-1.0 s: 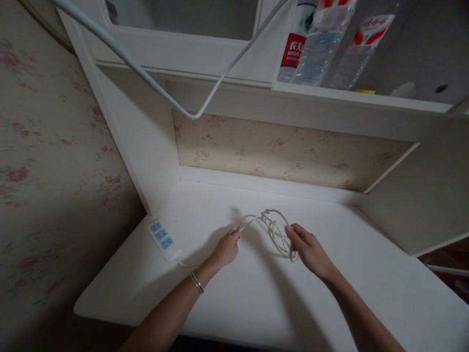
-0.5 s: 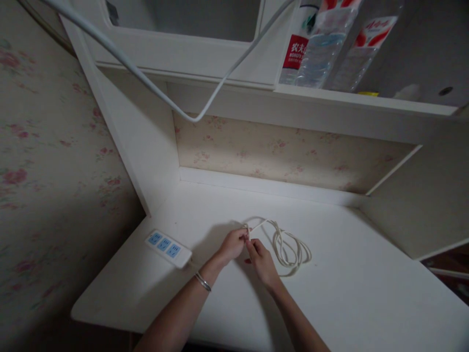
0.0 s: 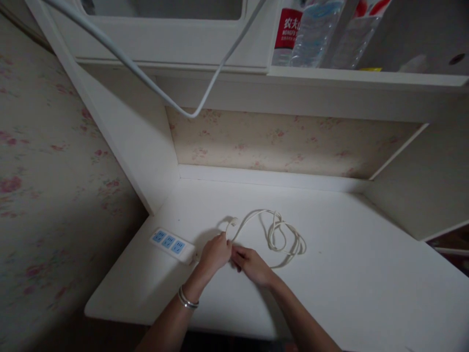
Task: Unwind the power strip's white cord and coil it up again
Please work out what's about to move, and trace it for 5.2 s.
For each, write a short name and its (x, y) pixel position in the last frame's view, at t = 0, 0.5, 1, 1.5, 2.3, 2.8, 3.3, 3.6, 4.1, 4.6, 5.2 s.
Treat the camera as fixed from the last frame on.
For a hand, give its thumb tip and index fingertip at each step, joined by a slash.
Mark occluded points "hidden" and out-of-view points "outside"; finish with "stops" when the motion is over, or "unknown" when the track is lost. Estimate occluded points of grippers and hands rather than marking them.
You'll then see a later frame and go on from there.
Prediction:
white power strip with cord: (171, 244) (172, 245) (182, 242) (183, 243) (181, 240) (179, 238) (179, 239) (179, 239) (179, 239) (181, 239) (177, 240)
left hand: (230, 241)/(228, 241) (224, 240)/(220, 227) (231, 241)/(232, 235) (227, 237)/(230, 239) (227, 231)/(228, 237) (224, 224)/(226, 230) (225, 224)/(228, 227) (226, 230)/(231, 225) (224, 224)/(224, 223) (227, 226)/(231, 230) (227, 230)/(229, 238)
right hand: (234, 248)/(232, 259) (231, 225)/(231, 239) (239, 209)/(233, 214) (225, 231)/(227, 240) (322, 191)/(326, 202) unknown

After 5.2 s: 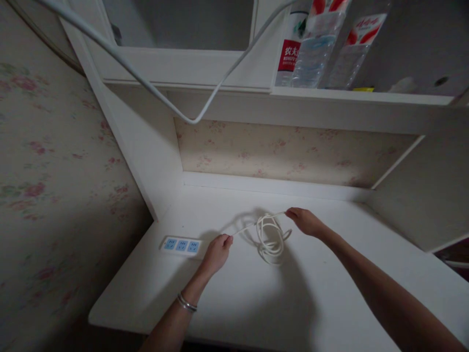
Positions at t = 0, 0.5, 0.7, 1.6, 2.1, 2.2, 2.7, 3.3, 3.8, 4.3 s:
white power strip with cord: (182, 246) (188, 243) (189, 244) (192, 246) (191, 245) (193, 245) (192, 246) (195, 245) (198, 244) (204, 243)
left hand: (231, 237)/(233, 245) (237, 235)/(237, 243) (236, 232)/(238, 237) (228, 242)/(233, 244) (232, 236)/(233, 229) (232, 237)/(231, 229) (233, 235)/(234, 231) (232, 238)/(234, 241) (233, 241)/(236, 242) (193, 256)/(199, 239)
right hand: (287, 213)/(287, 219) (323, 242)/(318, 245) (303, 277)/(295, 278) (230, 234)/(231, 242) (239, 237)/(238, 231) (242, 241)/(237, 239) (242, 237)/(238, 231) (252, 229)/(253, 231) (282, 226)/(281, 228) (280, 245)/(277, 239)

